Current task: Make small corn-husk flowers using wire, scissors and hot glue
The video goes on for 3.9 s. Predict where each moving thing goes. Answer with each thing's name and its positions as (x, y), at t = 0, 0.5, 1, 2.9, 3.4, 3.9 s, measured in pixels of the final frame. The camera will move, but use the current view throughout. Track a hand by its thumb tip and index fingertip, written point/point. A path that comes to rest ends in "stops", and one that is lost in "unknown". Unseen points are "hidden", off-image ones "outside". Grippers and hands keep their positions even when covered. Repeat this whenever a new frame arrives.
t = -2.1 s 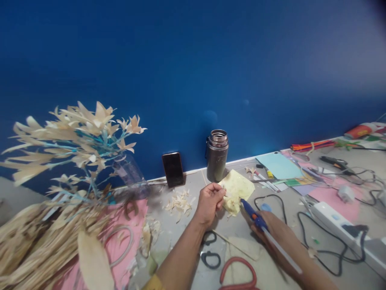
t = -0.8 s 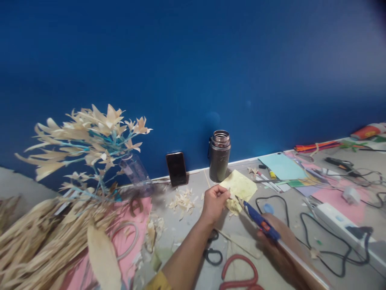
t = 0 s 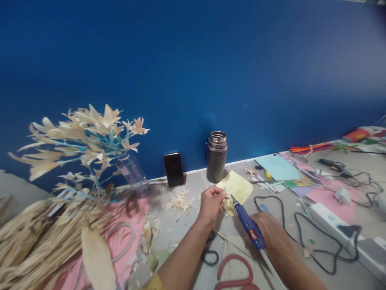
blue hot glue gun: (248, 224) (247, 222) (243, 219) (242, 213) stops
small corn-husk flower: (225, 194) (220, 185) (222, 188) (234, 214) stops
left hand: (229, 190)/(223, 195) (225, 186)/(220, 191) (228, 190)/(223, 195) (238, 216)/(233, 217) (236, 212)/(232, 215) (233, 216)/(232, 220)
right hand: (252, 231)/(248, 229) (252, 230)/(247, 228) (253, 221)/(244, 214) (237, 204)/(236, 210) unknown

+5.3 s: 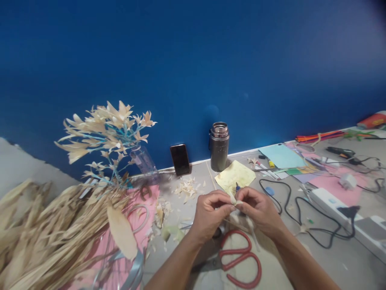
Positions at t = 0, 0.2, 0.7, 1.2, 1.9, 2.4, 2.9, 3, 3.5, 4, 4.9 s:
small corn-husk flower: (233, 201) (233, 200) (232, 197) (235, 199) (235, 198) (229, 197) (232, 197) (232, 197) (232, 198) (230, 198) (225, 208)
left hand: (236, 206)/(235, 207) (236, 206)/(233, 206) (230, 200)/(232, 203) (229, 200)/(236, 201) (229, 199)/(235, 201) (225, 198)/(228, 201) (228, 200)/(231, 204) (228, 200)/(231, 204) (228, 201)/(231, 205) (234, 201)/(229, 202) (226, 211)/(222, 213)
right hand: (234, 201)/(239, 205) (234, 200)/(238, 205) (234, 198)/(235, 202) (235, 198)/(234, 203) (235, 198)/(233, 203) (232, 199)/(229, 204) (236, 196)/(236, 204) (236, 196)/(235, 204) (234, 196)/(235, 207) (233, 195)/(237, 209) (225, 209)/(231, 216)

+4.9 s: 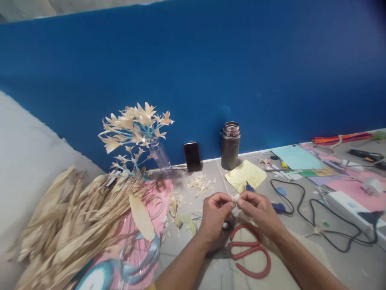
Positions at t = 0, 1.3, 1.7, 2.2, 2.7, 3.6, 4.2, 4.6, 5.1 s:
small corn-husk flower: (236, 200) (198, 195) (186, 194) (185, 193) (184, 193) (207, 204) (207, 203) (214, 204) (216, 202)
small corn-husk petal: hidden hidden hidden hidden (200, 182) (220, 211) (225, 212) (222, 216) (225, 214)
left hand: (237, 203)/(232, 204) (202, 197)/(200, 203) (189, 193)/(188, 200) (188, 192)/(187, 201) (187, 191)/(187, 199) (215, 207)/(209, 212) (216, 207)/(210, 212) (220, 209)/(214, 213) (223, 206)/(216, 209)
right hand: (236, 200)/(241, 208) (229, 201)/(232, 209) (212, 182)/(210, 184) (201, 186)/(202, 182) (203, 184)/(201, 185) (235, 223)/(220, 217) (232, 214)/(229, 210) (235, 223)/(226, 218) (234, 223)/(228, 223)

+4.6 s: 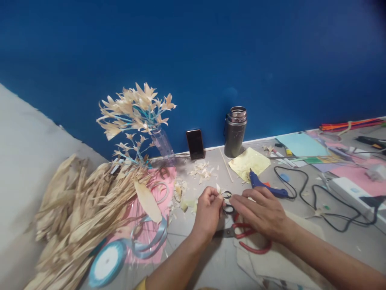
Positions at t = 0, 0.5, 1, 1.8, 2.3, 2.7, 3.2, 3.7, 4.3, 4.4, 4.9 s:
blue hot glue gun: (261, 184) (261, 184) (261, 184) (259, 185) (271, 178) (266, 180) (266, 180) (266, 180) (267, 180) (265, 181) (259, 184)
small corn-husk flower: (218, 190) (221, 188) (229, 191) (233, 161) (234, 161) (240, 167) (240, 168) (240, 168) (240, 167) (241, 168) (236, 162)
left hand: (225, 194)/(218, 198) (227, 191)/(220, 194) (225, 192)/(226, 193) (231, 166)/(234, 167) (232, 163)/(234, 165) (235, 167)/(238, 168) (236, 167)/(238, 168) (237, 165)/(238, 166) (236, 166)/(238, 166) (236, 166)/(239, 167) (238, 161)/(235, 163)
right hand: (241, 207)/(231, 203) (239, 207)/(233, 207) (244, 199)/(237, 198) (269, 189)/(261, 184) (274, 186)/(266, 183) (267, 187)/(259, 186) (267, 191)/(259, 186) (268, 189)/(259, 187) (267, 190)/(259, 185) stops

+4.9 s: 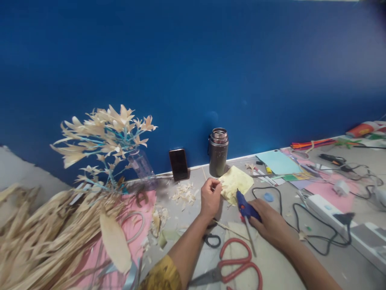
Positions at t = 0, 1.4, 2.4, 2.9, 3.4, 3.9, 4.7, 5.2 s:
small corn-husk flower: (221, 184) (243, 196) (220, 186) (217, 185) (217, 183) (217, 186) (224, 209) (225, 214)
small corn-husk petal: hidden hidden hidden hidden hidden (246, 161) (242, 230) (235, 230)
left hand: (222, 184)/(220, 185) (247, 194)/(237, 196) (219, 189)/(221, 189) (215, 191)/(218, 192) (215, 193)/(219, 191) (214, 190)/(218, 190) (234, 216)/(222, 219) (230, 223)/(222, 225)
right hand: (251, 217)/(245, 210) (246, 199)/(247, 202) (243, 169)/(243, 168) (234, 170)/(236, 166) (235, 167)/(237, 164) (244, 161)/(244, 159) (262, 247)/(245, 244) (249, 233)/(242, 231)

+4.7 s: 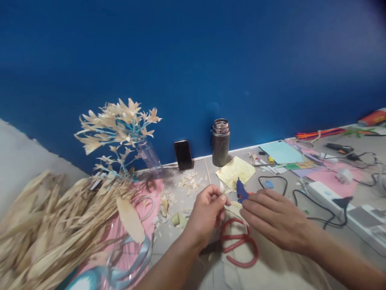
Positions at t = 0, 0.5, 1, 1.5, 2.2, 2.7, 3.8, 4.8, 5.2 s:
blue hot glue gun: (242, 193) (242, 193) (242, 193) (242, 193) (242, 193) (242, 193) (244, 194) (261, 184) (253, 188)
small corn-husk flower: (223, 189) (224, 193) (215, 192) (225, 200) (230, 197) (232, 201) (221, 180) (223, 170) (227, 174)
small corn-husk petal: (238, 205) (232, 206) (232, 204) (228, 203) (235, 205) (236, 210) hidden hidden hidden
left hand: (231, 194)/(222, 198) (228, 200)/(221, 203) (222, 198)/(213, 202) (230, 204)/(222, 208) (235, 202)/(228, 206) (235, 203)/(227, 207) (226, 182)/(219, 185) (223, 172)/(221, 173) (229, 172)/(223, 175)
right hand: (254, 217)/(241, 217) (244, 208)/(238, 206) (237, 202)/(241, 212) (230, 206)/(230, 212) (237, 205)/(239, 213) (239, 210)/(238, 216) (251, 199)/(250, 199) (257, 193)/(253, 197) (254, 197)/(248, 203)

